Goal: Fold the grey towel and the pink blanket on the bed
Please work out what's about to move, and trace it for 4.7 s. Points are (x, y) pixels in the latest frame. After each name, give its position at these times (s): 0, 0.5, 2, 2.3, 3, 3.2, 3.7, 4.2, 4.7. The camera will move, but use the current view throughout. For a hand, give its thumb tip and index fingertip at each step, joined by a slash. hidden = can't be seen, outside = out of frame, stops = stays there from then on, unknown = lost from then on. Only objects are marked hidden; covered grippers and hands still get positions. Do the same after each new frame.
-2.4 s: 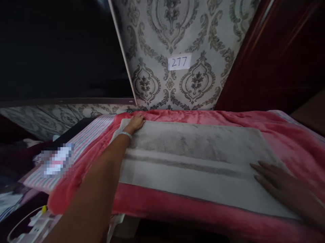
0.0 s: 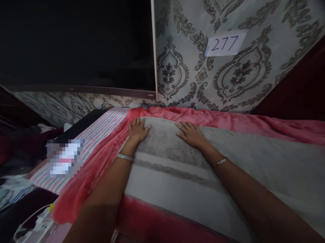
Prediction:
grey towel: (223, 169) (223, 169) (263, 186) (256, 177) (256, 178) (259, 176) (259, 177) (266, 180) (272, 181)
left hand: (149, 126)/(144, 120) (145, 125)/(140, 119) (187, 143)/(189, 132) unknown
right hand: (176, 134)/(176, 125) (173, 143)/(173, 132) (219, 168)/(211, 151) (236, 159)/(222, 145) (244, 163)/(230, 149) (230, 165)/(226, 150) (234, 168)/(228, 150) (245, 173)/(237, 154) (242, 163)/(237, 148)

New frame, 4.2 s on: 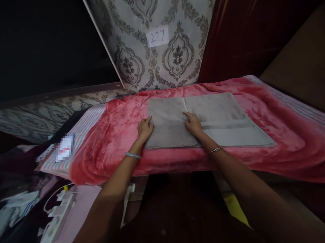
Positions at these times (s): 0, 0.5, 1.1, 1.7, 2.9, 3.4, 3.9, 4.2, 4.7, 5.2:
grey towel: (198, 121) (200, 120) (197, 121) (196, 120) (195, 121) (192, 121) (192, 118) (190, 117) (186, 119) (190, 120)
left hand: (151, 124)/(150, 117) (152, 124)/(150, 117) (154, 125)/(153, 117) (155, 124)/(154, 117) (177, 103)/(178, 99) (178, 98)/(176, 100) (179, 95)/(178, 94) (178, 106)/(178, 100) (179, 106)/(179, 100) (182, 117)/(183, 110)
right hand: (187, 121)/(182, 112) (185, 116)/(182, 108) (184, 110)/(180, 105) (186, 125)/(184, 117) (171, 131)/(168, 122) (170, 132)/(168, 122) (171, 130)/(168, 121) (171, 130)/(168, 122) (247, 116)/(247, 110) (245, 115)/(238, 114)

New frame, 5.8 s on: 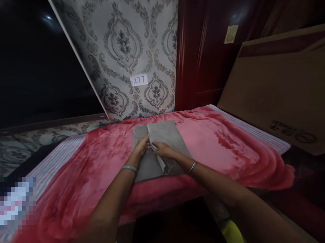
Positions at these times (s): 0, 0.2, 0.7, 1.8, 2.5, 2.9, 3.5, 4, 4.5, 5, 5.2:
left hand: (151, 133)/(154, 137) (155, 137)/(155, 136) (151, 140)/(153, 137) (152, 135)/(151, 135) (149, 127)/(147, 126) (147, 127)/(146, 125) (159, 135)/(158, 129) (170, 130)/(173, 126) (171, 132)/(173, 127) (165, 131)/(167, 126) (158, 134)/(159, 128)
right hand: (155, 151)/(150, 147) (156, 162)/(152, 150) (154, 169)/(145, 155) (151, 176)/(146, 175) (149, 175)/(144, 160) (150, 174)/(144, 158) (155, 169)/(148, 157) (162, 158)/(156, 148) (165, 174)/(155, 160) (155, 170)/(147, 159) (152, 174)/(144, 160)

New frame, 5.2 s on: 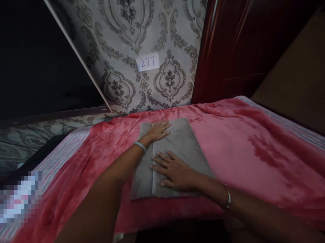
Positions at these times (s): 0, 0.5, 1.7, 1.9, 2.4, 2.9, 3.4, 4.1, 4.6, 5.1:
grey towel: (169, 152) (169, 152) (169, 152) (171, 154) (170, 157) (166, 152) (168, 162) (170, 159) stops
left hand: (168, 133)/(170, 125) (169, 133)/(171, 125) (160, 191)/(167, 179) (161, 200)/(169, 184) (163, 194)/(174, 177) (163, 188)/(166, 172) (147, 175)/(158, 165) (141, 86)/(144, 81) (166, 140)/(166, 132) (168, 140)/(167, 131)
right hand: (158, 188)/(149, 168) (159, 220)/(147, 189) (211, 180)/(205, 163) (208, 174)/(203, 157) (204, 167)/(198, 150) unknown

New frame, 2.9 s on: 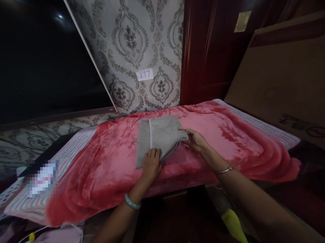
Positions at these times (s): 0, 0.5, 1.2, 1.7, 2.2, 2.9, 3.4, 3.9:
left hand: (159, 161)/(161, 151) (147, 148)/(155, 144) (142, 90)/(144, 87) (160, 131)/(160, 126) (162, 131)/(161, 126) (162, 134)/(163, 128) (144, 155)/(143, 148) (164, 160)/(166, 154)

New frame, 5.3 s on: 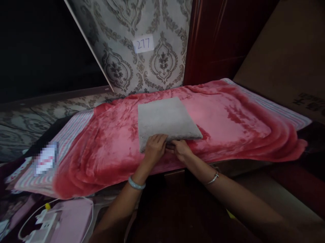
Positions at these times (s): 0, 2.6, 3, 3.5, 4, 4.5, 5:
right hand: (168, 142)/(169, 137) (167, 143)/(169, 142) (167, 143)/(170, 142) (195, 144)/(192, 141) (193, 131)/(193, 123) (176, 130)/(176, 120) (171, 137)/(170, 125)

